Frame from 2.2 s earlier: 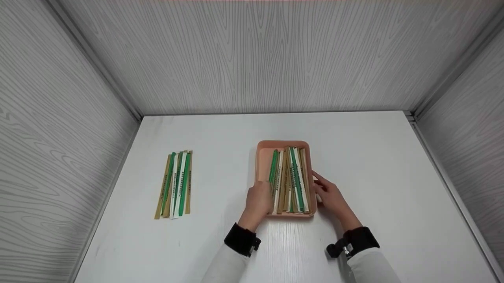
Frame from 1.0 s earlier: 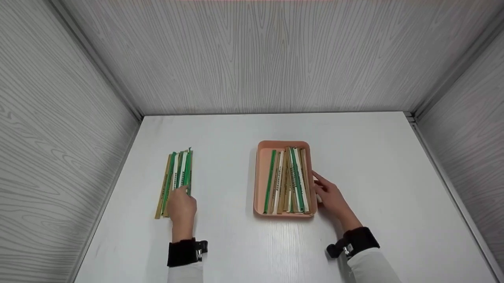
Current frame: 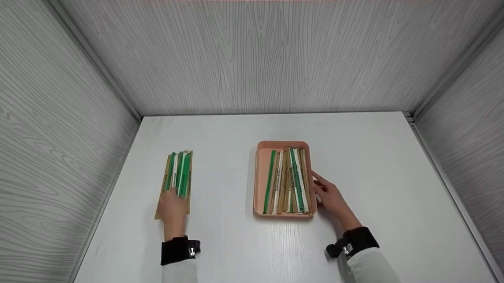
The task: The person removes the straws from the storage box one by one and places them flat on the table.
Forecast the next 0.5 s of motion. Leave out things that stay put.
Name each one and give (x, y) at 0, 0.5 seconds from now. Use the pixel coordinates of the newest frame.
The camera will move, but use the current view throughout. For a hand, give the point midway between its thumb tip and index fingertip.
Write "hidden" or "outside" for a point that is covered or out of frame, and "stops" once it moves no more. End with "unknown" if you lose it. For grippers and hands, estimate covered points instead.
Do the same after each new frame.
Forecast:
left hand: (176, 188) (209, 180)

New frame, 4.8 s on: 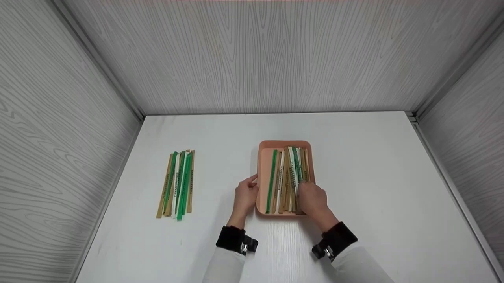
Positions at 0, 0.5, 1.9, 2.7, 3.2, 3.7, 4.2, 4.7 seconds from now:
green wrapped straw: (298, 171) (297, 170) (362, 168) (381, 173) (383, 180) stops
right hand: (299, 191) (295, 182) (359, 186) (383, 181) (321, 178) (293, 182) (296, 187) (297, 189)

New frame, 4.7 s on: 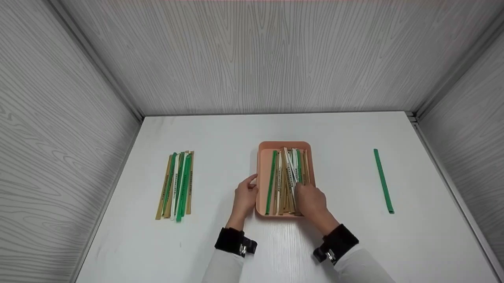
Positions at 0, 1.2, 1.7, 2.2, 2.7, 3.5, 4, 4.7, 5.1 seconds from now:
white wrapped straw: (293, 171) (341, 166) (393, 168) (388, 175) (386, 172) (388, 179) stops
white wrapped straw: (291, 178) (291, 178) (291, 178) (291, 178) (291, 178) (291, 178) (291, 176) (286, 173) (276, 174)
brown wrapped straw: (287, 180) (287, 180) (287, 180) (287, 180) (287, 180) (287, 180) (287, 180) (285, 181) (277, 181)
right hand: (297, 191) (340, 169) (390, 173) (391, 180) (381, 176) (295, 183) (286, 189) (284, 192) (280, 191)

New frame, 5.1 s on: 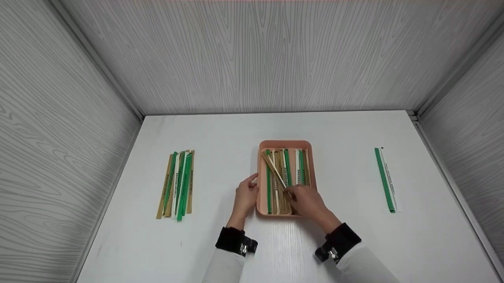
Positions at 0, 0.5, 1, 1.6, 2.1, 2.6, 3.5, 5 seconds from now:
white wrapped straw: (277, 173) (289, 169) (322, 168) (363, 170) (375, 171) (373, 175) (376, 180) (376, 180)
right hand: (281, 190) (291, 180) (322, 172) (365, 180) (376, 184) (370, 177) (296, 183) (285, 188)

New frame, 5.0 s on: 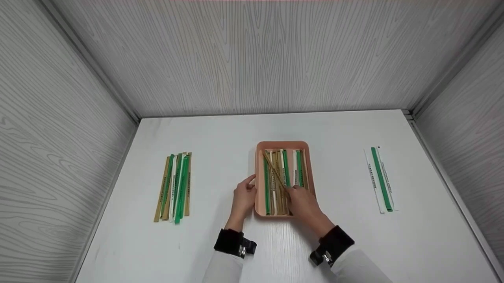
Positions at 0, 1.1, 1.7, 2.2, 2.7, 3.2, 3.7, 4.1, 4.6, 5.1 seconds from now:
brown wrapped straw: (278, 177) (337, 163) (375, 172) (375, 174) (377, 178) stops
green wrapped straw: (301, 174) (301, 174) (301, 174) (301, 174) (301, 174) (301, 174) (301, 174) (294, 177) (289, 180) (291, 181)
right hand: (282, 189) (340, 176) (376, 186) (378, 185) (330, 177) (291, 183) (296, 193) stops

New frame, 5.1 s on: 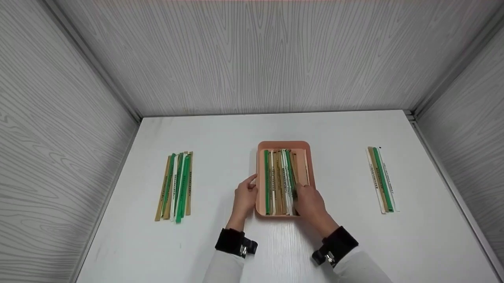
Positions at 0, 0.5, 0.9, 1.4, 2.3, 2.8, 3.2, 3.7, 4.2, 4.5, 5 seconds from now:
brown wrapped straw: (295, 171) (300, 168) (319, 162) (355, 168) (371, 179) stops
brown wrapped straw: hidden (297, 180) (297, 180) (297, 180) (297, 180) (297, 180) (297, 180) (295, 174) (296, 173) (292, 171) (289, 170)
right hand: (294, 192) (301, 183) (320, 178) (355, 183) (360, 181) (307, 179) (291, 185) (292, 188) (294, 189) (295, 187) (292, 183)

